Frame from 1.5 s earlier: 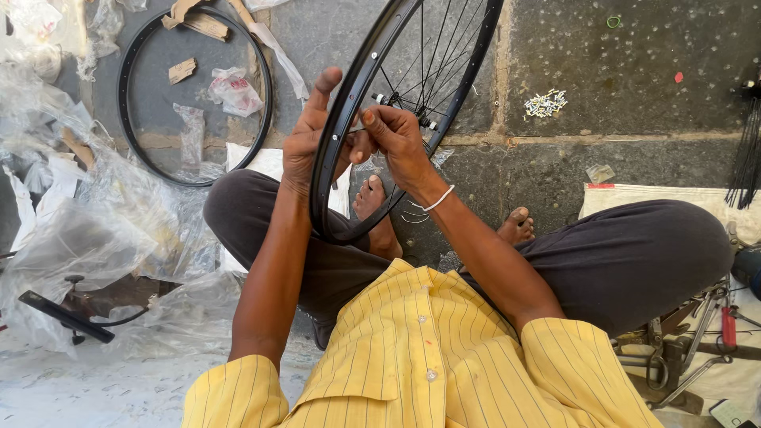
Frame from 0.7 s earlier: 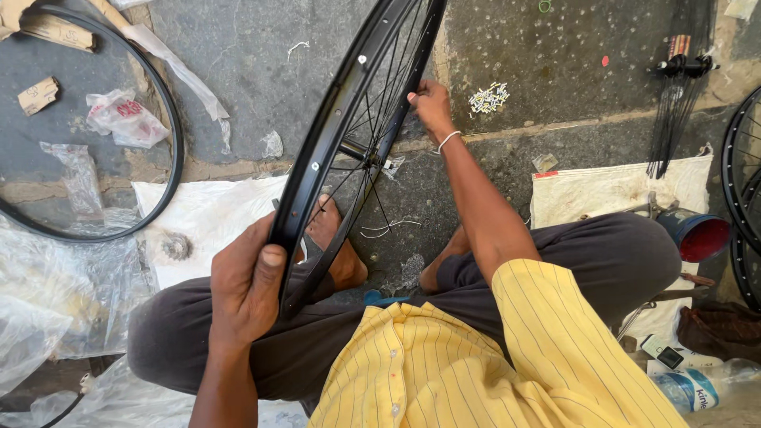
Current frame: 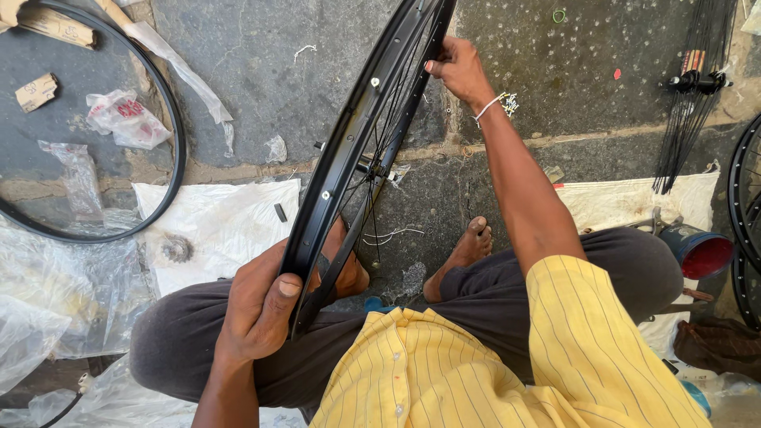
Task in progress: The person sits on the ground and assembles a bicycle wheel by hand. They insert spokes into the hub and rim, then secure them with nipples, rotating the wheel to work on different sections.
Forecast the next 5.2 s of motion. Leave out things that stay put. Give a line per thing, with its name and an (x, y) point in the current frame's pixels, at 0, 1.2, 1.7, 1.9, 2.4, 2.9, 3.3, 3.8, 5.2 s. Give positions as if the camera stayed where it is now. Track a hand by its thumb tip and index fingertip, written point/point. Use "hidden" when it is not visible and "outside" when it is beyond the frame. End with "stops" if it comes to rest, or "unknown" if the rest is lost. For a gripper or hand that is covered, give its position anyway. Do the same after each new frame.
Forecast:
black spoked bicycle wheel: (363, 164) (356, 201) (378, 211) (360, 253) (362, 223) (354, 219) (348, 218) (344, 209) (368, 169)
left hand: (290, 278)/(313, 259) (297, 323)/(313, 314) (341, 290)/(358, 274) (350, 285)/(368, 269) (330, 261)/(354, 251) (294, 265)/(321, 253) (293, 268)/(297, 232) (259, 248)/(291, 225) (308, 265)/(316, 250)
right hand: (428, 70)/(428, 61) (446, 11)/(462, 14) (479, 50)/(476, 37) unknown

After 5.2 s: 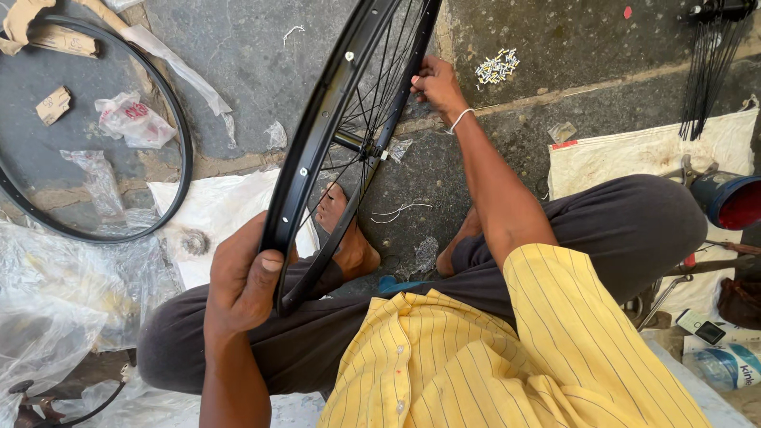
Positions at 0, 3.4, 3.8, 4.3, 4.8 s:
black spoked bicycle wheel: (354, 140) (320, 208) (337, 157) (340, 152) (333, 161)
left hand: (271, 255)/(290, 236) (246, 279)/(278, 278) (247, 296)/(280, 283) (257, 299)/(290, 284) (253, 305)/(288, 282)
right hand: (412, 78)/(411, 68) outside/(435, 12) (394, 89)/(401, 70) (398, 79)/(392, 66) (397, 25)/(396, 8)

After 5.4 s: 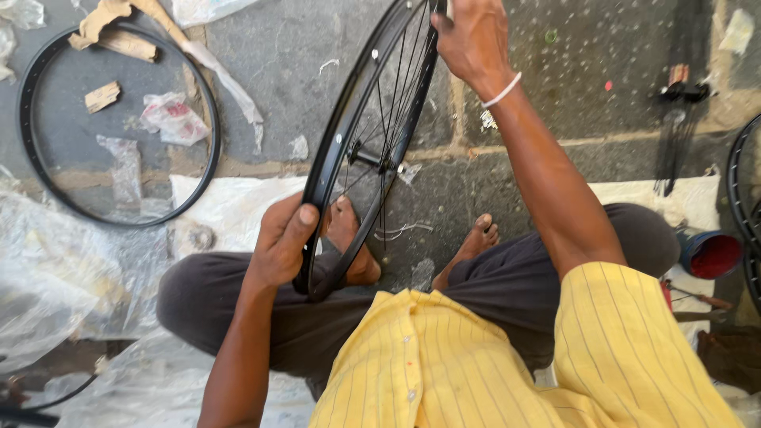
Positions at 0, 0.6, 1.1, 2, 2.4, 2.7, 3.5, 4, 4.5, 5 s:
black spoked bicycle wheel: (371, 150) (388, 153) (389, 148) (388, 151) (390, 150) (388, 149) (391, 144) (408, 126) (406, 97) (405, 100)
left hand: (308, 210)/(328, 221) (281, 213)/(288, 205) (272, 225)/(275, 206) (273, 213)/(277, 202) (272, 223)/(278, 201) (265, 215)/(269, 205) (276, 191)/(257, 170) (398, 132)/(405, 122) (415, 202)/(369, 147) (413, 203)/(388, 172)
right hand: outside (322, 190)/(327, 203) (299, 188)/(316, 200) (298, 186)/(311, 201) (299, 187)/(311, 201) (302, 185)/(313, 200) (317, 174)/(321, 160) (322, 171)/(329, 139) (405, 151)/(406, 139) (418, 127)/(437, 117)

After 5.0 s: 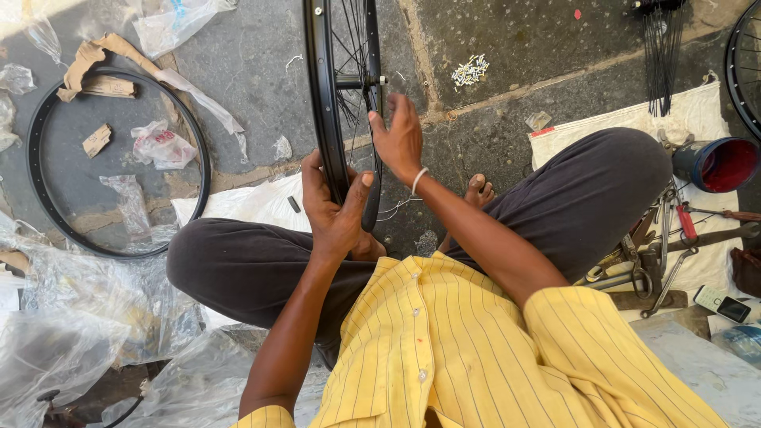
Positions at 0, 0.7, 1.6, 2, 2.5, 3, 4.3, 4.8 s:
black spoked bicycle wheel: (347, 83) (348, 84) (347, 68) (337, 62) (322, 43) (336, 88) (328, 95) (364, 122)
left hand: (369, 175)/(339, 151) (371, 176)/(342, 153) (375, 140)/(361, 109) (356, 140)/(344, 123) (355, 145)/(340, 101) (380, 142)/(352, 124) (296, 154)/(318, 159) (313, 183)/(323, 187)
right hand: (372, 110)/(389, 97) (369, 124)/(380, 110) (356, 125)/(338, 93) (456, 94)/(459, 91) (450, 81)/(461, 81) (440, 8)/(433, 5) outside/(445, 1) (394, 109)/(391, 106)

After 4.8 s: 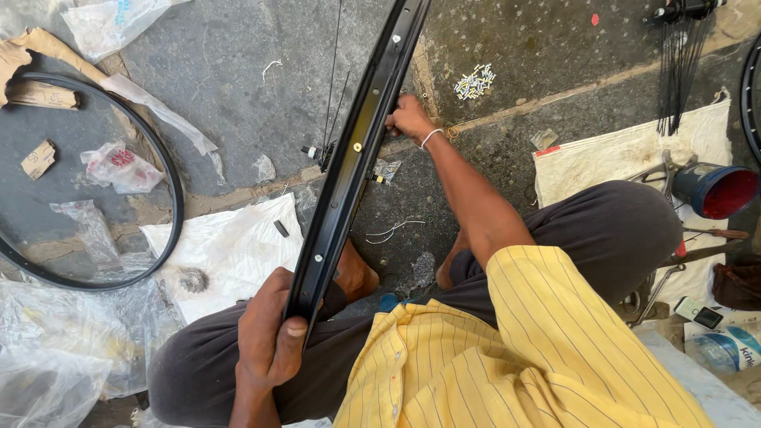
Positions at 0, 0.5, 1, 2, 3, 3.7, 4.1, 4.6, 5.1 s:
black spoked bicycle wheel: (354, 162) (347, 160) (350, 163) (357, 222) (372, 217) (372, 216) (374, 219) (376, 224) (393, 226)
left hand: (300, 317)/(311, 300) (296, 305)/(306, 290) (300, 309)/(307, 296) (271, 320)/(271, 305) (235, 324)/(248, 321) (255, 326)/(246, 317) (264, 348)/(266, 333) (274, 347)/(264, 344) (291, 348)/(288, 284)
right hand: (385, 120)/(382, 115) (397, 82)/(396, 74) (398, 52)/(396, 39) (299, 288)/(297, 273) (295, 292)/(311, 274) (297, 301)/(302, 279) (300, 294)/(306, 282) (305, 292)/(302, 286) (311, 335)/(275, 312)

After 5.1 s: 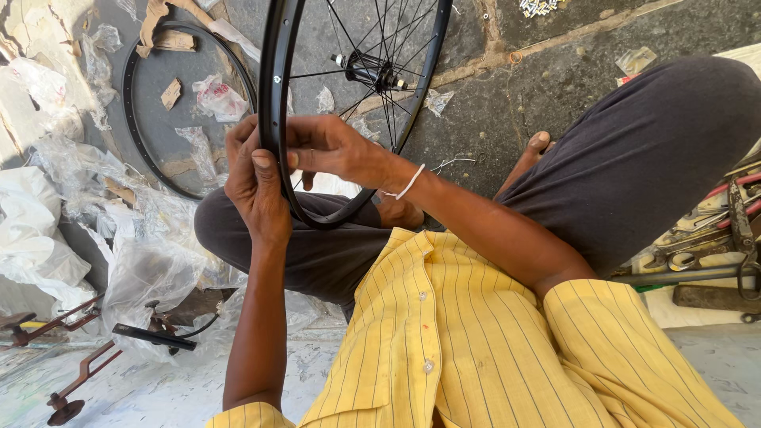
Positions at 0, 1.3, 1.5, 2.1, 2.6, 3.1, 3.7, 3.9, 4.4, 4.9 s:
black spoked bicycle wheel: (366, 71) (396, 61) (394, 58) (375, 12) outside outside (327, 23) (321, 49) (309, 63) (334, 39)
left hand: (265, 157)/(276, 120) (302, 213)/(290, 155) (296, 222)/(285, 152) (306, 123)/(326, 75) (370, 78)/(343, 65) (393, 88)/(370, 65) (393, 82)/(359, 63) (385, 90)/(360, 66) (378, 97)/(358, 75) (299, 109)/(287, 76)
right hand: (289, 160)/(269, 148) (316, 151)/(289, 144) (307, 155)/(288, 151) outside/(303, 14) outside outside (333, 50)/(308, 10) (344, 74)/(312, 44) (335, 93)/(315, 52) (325, 93)/(318, 108)

